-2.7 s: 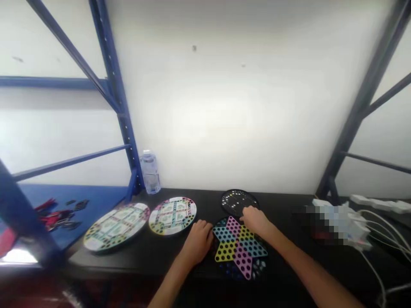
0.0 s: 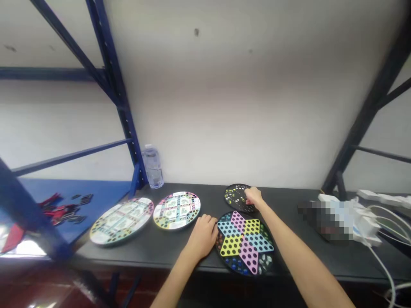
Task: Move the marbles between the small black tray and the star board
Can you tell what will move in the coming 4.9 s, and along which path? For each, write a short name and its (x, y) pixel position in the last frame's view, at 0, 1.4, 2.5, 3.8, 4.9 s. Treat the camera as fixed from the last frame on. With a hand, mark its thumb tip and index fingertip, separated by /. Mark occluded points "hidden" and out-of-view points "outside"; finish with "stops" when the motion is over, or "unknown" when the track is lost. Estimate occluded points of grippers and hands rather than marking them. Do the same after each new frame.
handful of yellow marbles: (236, 192) (229, 190) stops
left hand: (217, 225)/(220, 225) (217, 225)/(219, 224) (217, 224)/(220, 223) (214, 237)/(221, 224) (215, 235)/(221, 224)
right hand: (245, 190)/(244, 187) (233, 200)/(225, 199) (262, 220)/(259, 222) (260, 221)/(257, 219) (257, 225)/(255, 225)

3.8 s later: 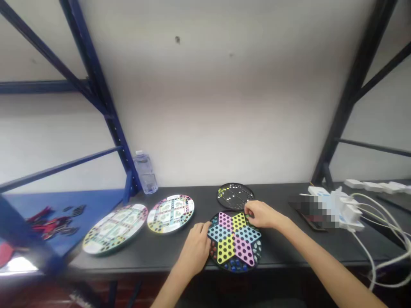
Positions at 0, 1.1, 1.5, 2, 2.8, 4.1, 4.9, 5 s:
right hand: (251, 218)/(248, 216) (249, 223)/(247, 222) (248, 218)/(249, 219) (260, 195)/(259, 202) (252, 221)/(249, 221) (257, 223)/(249, 222) (260, 193)/(267, 203) (260, 193)/(268, 204)

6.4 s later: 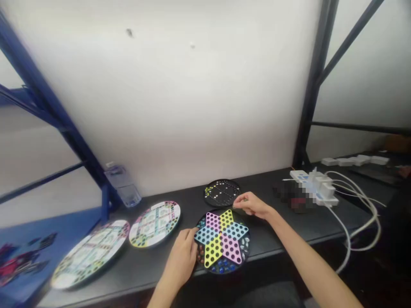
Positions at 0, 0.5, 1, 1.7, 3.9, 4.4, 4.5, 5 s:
handful of green marbles: (244, 202) hidden hidden hidden (209, 189) stops
right hand: (235, 206)/(235, 207) (238, 192)/(246, 201) (235, 220)/(236, 220) (242, 225)/(240, 227) unknown

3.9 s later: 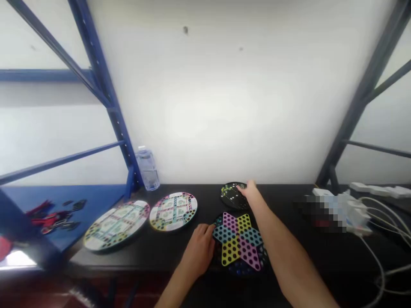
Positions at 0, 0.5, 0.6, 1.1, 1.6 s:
handful of green marbles: (234, 186) (234, 186) (234, 186) (234, 186) (226, 188)

